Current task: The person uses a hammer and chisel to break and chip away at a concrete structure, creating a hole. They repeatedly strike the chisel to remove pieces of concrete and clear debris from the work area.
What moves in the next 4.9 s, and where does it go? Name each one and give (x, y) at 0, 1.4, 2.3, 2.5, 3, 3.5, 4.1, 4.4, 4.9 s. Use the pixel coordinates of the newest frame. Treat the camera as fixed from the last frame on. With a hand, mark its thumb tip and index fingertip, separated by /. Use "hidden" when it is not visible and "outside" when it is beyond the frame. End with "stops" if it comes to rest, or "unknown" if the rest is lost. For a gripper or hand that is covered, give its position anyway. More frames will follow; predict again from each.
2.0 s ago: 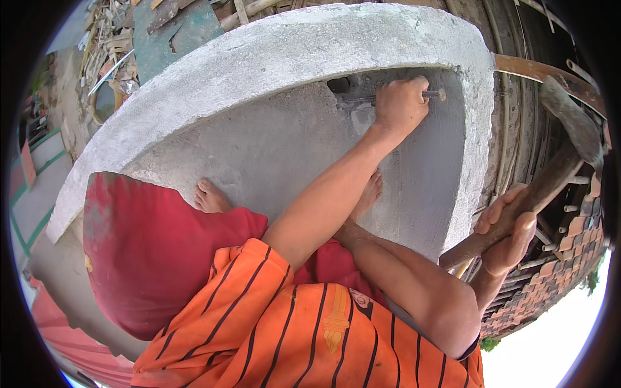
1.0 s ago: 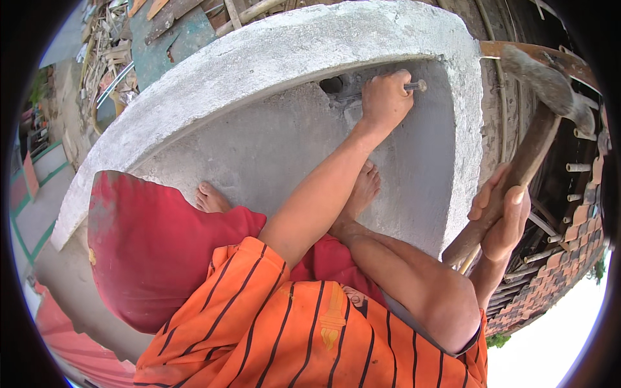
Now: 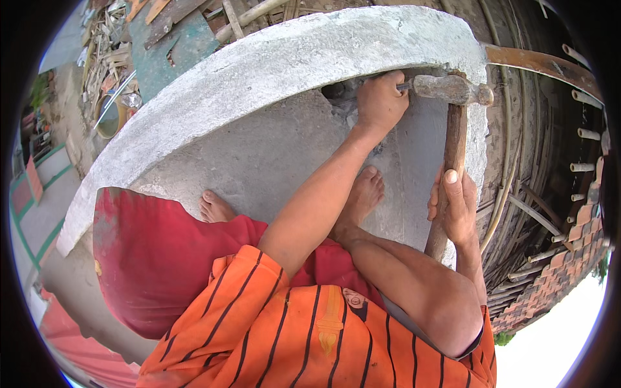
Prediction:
wooden-handled hammer: (454, 150) (567, 252) (513, 173) (548, 228) (547, 220) (508, 165) (427, 202) (383, 193) (380, 195)
long metal chisel: (378, 92) (381, 93) (380, 98) (372, 94) (374, 94) (377, 94) (386, 107) (402, 134) (333, 169)
left hand: (404, 88)/(397, 91) (394, 84)/(389, 90) (395, 89)/(392, 92) (391, 85)/(386, 91) (394, 87)/(387, 92) (391, 89)/(384, 95) (420, 112)/(419, 111) (443, 144)/(441, 139) (370, 171)/(363, 166)
right hand: (473, 175)/(451, 180) (569, 243)/(538, 208) (510, 201)/(478, 189) (546, 219)/(511, 192) (528, 217)/(497, 198) (484, 184)/(461, 184) (421, 226)/(411, 229) (383, 215)/(395, 208) (365, 200)/(370, 184)

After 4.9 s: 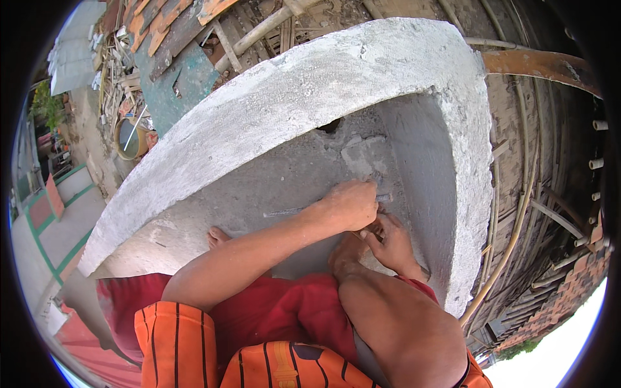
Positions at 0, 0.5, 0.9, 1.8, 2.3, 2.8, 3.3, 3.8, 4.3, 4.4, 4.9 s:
wooden-handled hammer: (378, 233) (353, 229) (353, 229) (353, 229) (353, 229) (353, 229) (353, 229) (353, 229) (372, 236) (386, 243) (453, 231)
long metal chisel: (330, 206) (272, 206) (280, 203) (280, 203) (280, 203) (280, 203) (282, 207) (400, 159) (384, 134) (381, 128) (378, 119)
left hand: (369, 205)/(363, 199) (314, 198)/(313, 188) (334, 136)/(336, 136) (168, 180)/(171, 148) (165, 165)/(159, 135) (156, 168)/(156, 142) (304, 215)/(314, 189) (407, 180)/(408, 166) (422, 141)/(419, 131) (414, 133)/(411, 123) (398, 119)/(392, 112)
right hand: (367, 233)/(373, 216) (369, 209)/(371, 195) (375, 216)/(376, 205) (335, 134)/(326, 117) (339, 138)/(331, 130) (313, 201)/(314, 189) (335, 202)/(336, 201) (394, 206)/(410, 183) (373, 252)/(383, 242) (380, 257)/(388, 249) (419, 256)/(441, 220)

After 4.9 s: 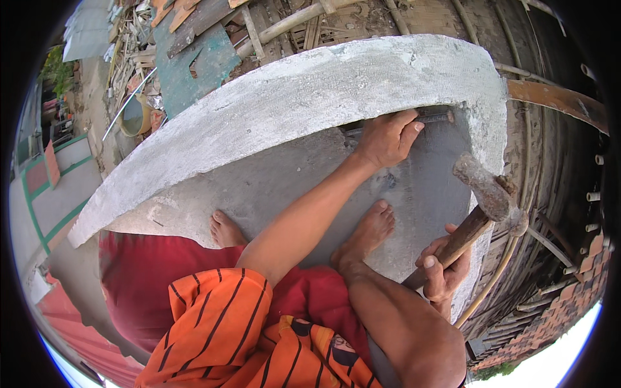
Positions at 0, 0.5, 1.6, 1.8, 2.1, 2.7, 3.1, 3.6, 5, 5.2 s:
wooden-handled hammer: (465, 234) (481, 189) (544, 226) (465, 191) (549, 254) (551, 269) (537, 246) (535, 243) (488, 211) (531, 240)
long metal chisel: (398, 124) (390, 124) (388, 130) (386, 131) (385, 131) (392, 137) (394, 127) (388, 133) (391, 129) (388, 125)
left hand: (419, 126)/(413, 119) (414, 125)/(402, 111) (403, 133)/(396, 121) (404, 134)/(396, 125) (402, 133)/(394, 125) (413, 141)/(402, 133) (409, 129)/(401, 122) (405, 138)/(398, 127) (408, 130)/(399, 124) (405, 127)/(397, 120)
right hand: (429, 257)/(450, 225) (470, 225)/(471, 197) (512, 245)/(511, 216) (466, 235)/(466, 219) (507, 259)/(509, 230) (513, 273)/(522, 248) (497, 253)/(503, 229) (487, 241)/(490, 221) (458, 238)/(463, 218) (487, 249)/(490, 229)

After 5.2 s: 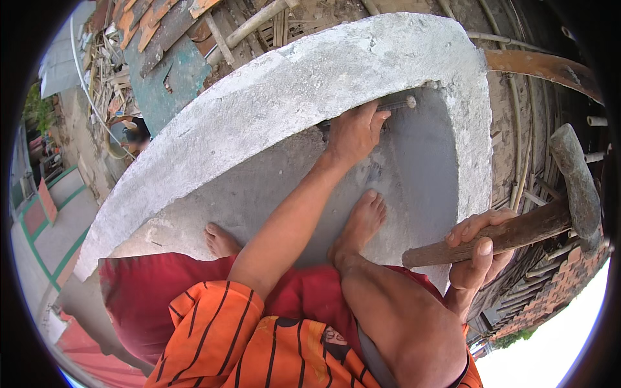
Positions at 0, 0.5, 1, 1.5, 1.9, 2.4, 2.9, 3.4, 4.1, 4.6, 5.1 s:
wooden-handled hammer: (526, 229) (532, 268) (537, 271) (461, 245) (408, 244) (398, 281) (406, 247) (415, 260) (383, 222) (338, 220) (319, 250)
long metal chisel: (367, 113) (363, 114) (369, 124) (363, 129) (360, 136) (381, 148) (370, 155) (352, 147) (416, 189) (381, 214) (364, 207)
left hand: (383, 114)/(375, 107) (380, 116)/(372, 104) (389, 127)/(379, 115) (388, 128)/(376, 115) (378, 136)/(369, 123) (411, 159)/(396, 159) (397, 174)/(387, 171) (378, 153)/(367, 153) (461, 201)/(460, 182) (420, 220)/(419, 203) (372, 215)/(377, 205)
right hand: (480, 238)/(483, 214) (464, 233)/(470, 205) (493, 265)/(502, 236) (429, 223)/(430, 208) (413, 232)/(418, 219) (429, 244)/(438, 224) (393, 241)/(403, 240) (397, 249)/(405, 246) (389, 232)/(399, 228) (392, 229)/(402, 222) (389, 215)/(398, 202)

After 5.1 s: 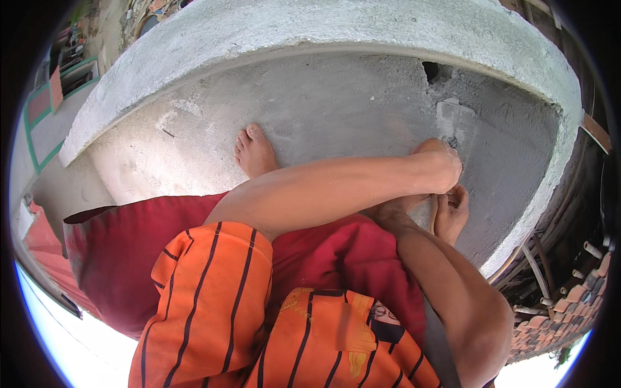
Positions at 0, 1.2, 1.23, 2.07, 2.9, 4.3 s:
wooden-handled hammer: (434, 206) (434, 206) (434, 206) (434, 206) (448, 216) (513, 308)
long metal chisel: (427, 173) (515, 27) (521, 38) (537, 152) (513, 110) (502, 105)
left hand: (434, 184)/(438, 176) (290, 112)/(291, 114) (288, 115)/(288, 116) (579, 187)/(579, 176) (527, 132)/(527, 123) (520, 124)/(517, 117)
right hand: (442, 192)/(451, 184) (396, 161)/(398, 154) (396, 166)/(398, 157) (371, 196)/(387, 189) (419, 194)/(433, 195) (501, 312)/(506, 261)

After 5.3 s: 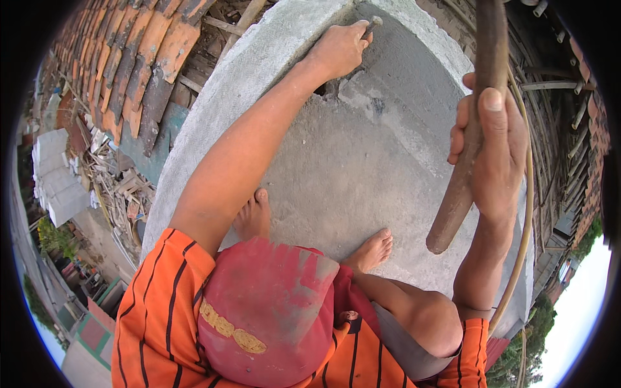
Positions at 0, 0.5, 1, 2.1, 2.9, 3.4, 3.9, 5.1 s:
wooden-handled hammer: (488, 82) (474, 79) (483, 73) (538, 93) (487, 85) (553, 125) (568, 136) (442, 91)
long metal chisel: (353, 47) (354, 44) (354, 48) (359, 50) (361, 53) (364, 51) (368, 51) (364, 47)
left hand: (363, 41)/(364, 38) (366, 41)/(368, 38) (364, 45)/(365, 39) (369, 45)/(374, 37) (372, 49)/(375, 48) (371, 49)/(374, 46) (377, 50)/(380, 46) (372, 48)/(374, 46)
right hand: (492, 89)/(461, 91) (478, 77)/(449, 94) (495, 70)/(457, 79) (560, 81)/(510, 69) (490, 87)/(461, 96) (549, 100)/(506, 85) unknown

